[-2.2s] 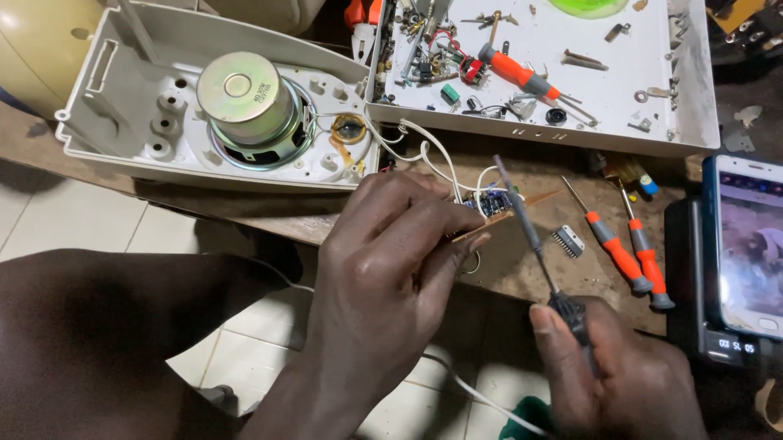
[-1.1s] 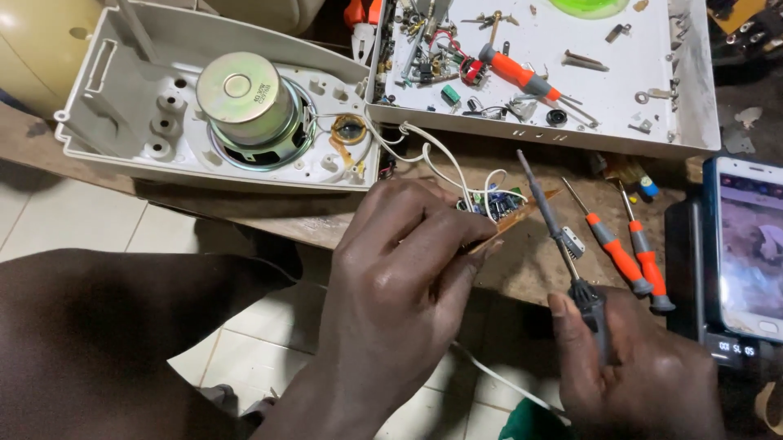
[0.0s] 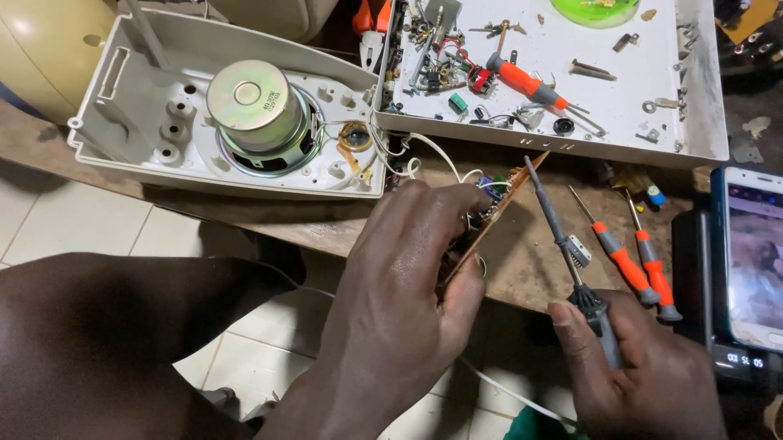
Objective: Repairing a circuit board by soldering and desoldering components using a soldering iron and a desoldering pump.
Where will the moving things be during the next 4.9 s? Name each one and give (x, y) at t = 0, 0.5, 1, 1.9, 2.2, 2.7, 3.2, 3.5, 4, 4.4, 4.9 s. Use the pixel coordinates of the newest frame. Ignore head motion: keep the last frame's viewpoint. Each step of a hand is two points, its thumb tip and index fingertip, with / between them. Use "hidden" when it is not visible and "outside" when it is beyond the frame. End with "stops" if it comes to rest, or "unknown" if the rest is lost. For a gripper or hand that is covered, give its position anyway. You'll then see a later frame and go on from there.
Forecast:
green and orange circuit board: (492, 215) (488, 217) (484, 213) (470, 197) (512, 241) (524, 245) (509, 247) (504, 232) (492, 228) stops
soldering iron: (584, 296) (578, 296) (574, 300) (555, 304) (615, 288) (622, 259) (628, 259) (635, 250) (601, 251) stops
small brass potentiometer: hidden hidden hidden hidden hidden hidden (487, 205) (483, 190) (473, 194) stops
left hand: (466, 260)/(485, 207) (465, 256)/(490, 211) (453, 250)/(483, 203) (446, 220)/(460, 188) (475, 273)/(505, 244) (481, 275)/(492, 273) (481, 249)/(455, 242) (470, 250)/(429, 186) (472, 254)/(434, 230) (467, 248)/(437, 228) (466, 244)/(438, 230)
right hand: (561, 317)/(587, 333) (557, 318)/(577, 317) (552, 320)/(569, 315) (538, 324)/(556, 348) (583, 296)/(528, 287) (537, 272)/(569, 285) (543, 269)/(585, 283) (545, 257)/(581, 276) (516, 258)/(557, 273) (521, 264)/(555, 282) (521, 266)/(558, 287)

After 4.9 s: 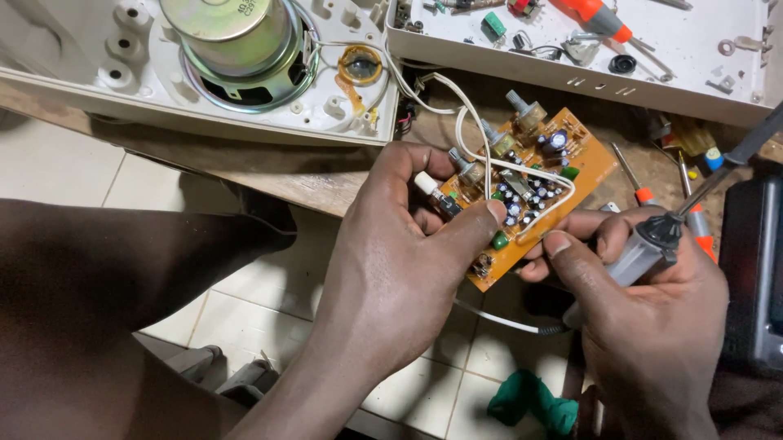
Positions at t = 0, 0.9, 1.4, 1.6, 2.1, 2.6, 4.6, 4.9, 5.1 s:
green and orange circuit board: (524, 193) (530, 196) (542, 199) (543, 200) (533, 205) (552, 210) (540, 219) (552, 201) (540, 223)
soldering iron: (661, 230) (663, 220) (669, 226) (667, 225) (666, 236) (690, 254) (678, 267) (668, 263) (674, 267)
small brass potentiometer: (499, 144) (503, 149) (516, 159) (516, 159) (503, 148) hidden hidden hidden (482, 210)
left hand: (495, 208)/(458, 189) (499, 219)/(462, 190) (501, 225)/(468, 185) (503, 225)/(466, 187) (507, 242)/(450, 164) (542, 246)/(499, 189) unknown
right hand: (554, 237)/(601, 265) (556, 240)/(607, 256) (557, 252)/(610, 260) (556, 253)/(609, 261) (556, 250)/(616, 275) (577, 254)/(626, 281) (582, 262)/(603, 301) (580, 262)/(581, 258) (580, 260)/(587, 282)

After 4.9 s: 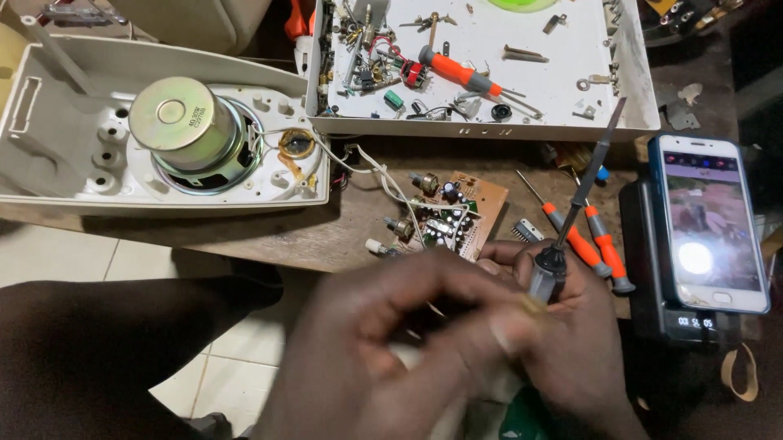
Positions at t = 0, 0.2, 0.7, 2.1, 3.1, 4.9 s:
green and orange circuit board: (455, 222) (445, 243) (442, 231) (465, 206) (443, 219) (463, 211)
soldering iron: (552, 259) (550, 262) (563, 270) (620, 272) (571, 259) (562, 264)
right hand: (485, 270)/(488, 266) (482, 268)/(491, 286) (488, 272)/(516, 308) (524, 271)/(557, 300) (495, 266)/(533, 297) (512, 230)/(537, 251)

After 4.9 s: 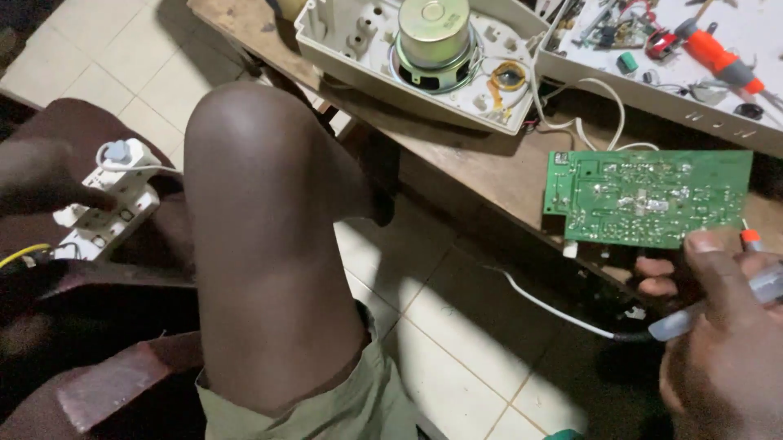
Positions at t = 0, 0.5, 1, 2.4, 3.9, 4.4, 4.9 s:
green and orange circuit board: (648, 198) (649, 202) (644, 206) (657, 189) (633, 164) stops
soldering iron: (746, 291) outside outside outside hidden outside outside
right hand: (698, 237)/(721, 266) (697, 237)/(711, 272) (705, 242)/(721, 279) (697, 233)/(693, 277) unknown

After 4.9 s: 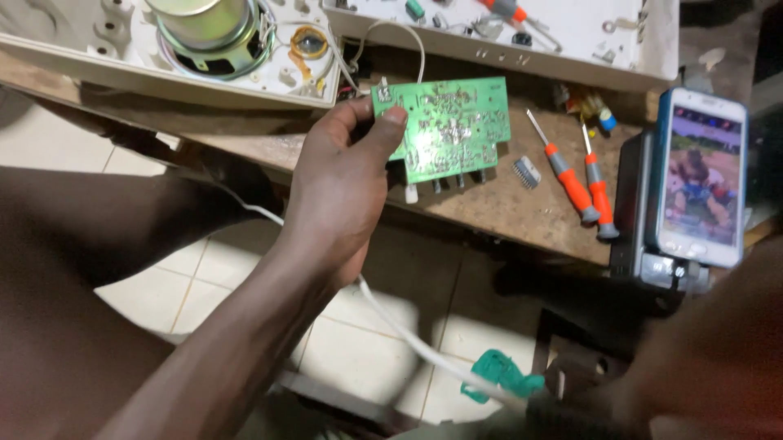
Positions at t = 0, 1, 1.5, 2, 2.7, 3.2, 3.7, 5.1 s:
green and orange circuit board: (445, 128) (465, 129) (444, 114) (424, 96) (422, 88) (426, 92) (425, 89) (415, 83)
soldering iron: (581, 418) (627, 202) (591, 222) (538, 232) (519, 236) (519, 240) (518, 241) (515, 254)
left hand: (398, 111)/(406, 116) (398, 104)/(411, 98) (411, 121)/(398, 83) (392, 92)/(389, 63) (396, 88)/(390, 68) (399, 95)/(393, 74) (399, 94)/(393, 75) (406, 103)/(412, 82)
right hand: outside/(755, 50) (521, 193)/(566, 219) (529, 228)/(548, 251) (527, 244)/(512, 223) (517, 249)/(490, 236) (510, 255)/(486, 233) (518, 246)/(493, 266) (522, 260)/(483, 297)

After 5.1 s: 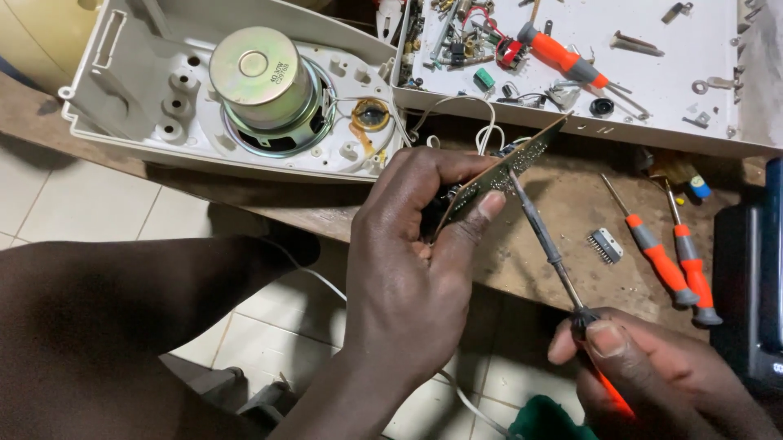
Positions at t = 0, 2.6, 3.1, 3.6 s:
soldering iron: (585, 321) hidden hidden (740, 328)
left hand: (488, 196)/(494, 173) (469, 172)/(459, 155) (465, 170)/(455, 153) (465, 174)/(451, 155)

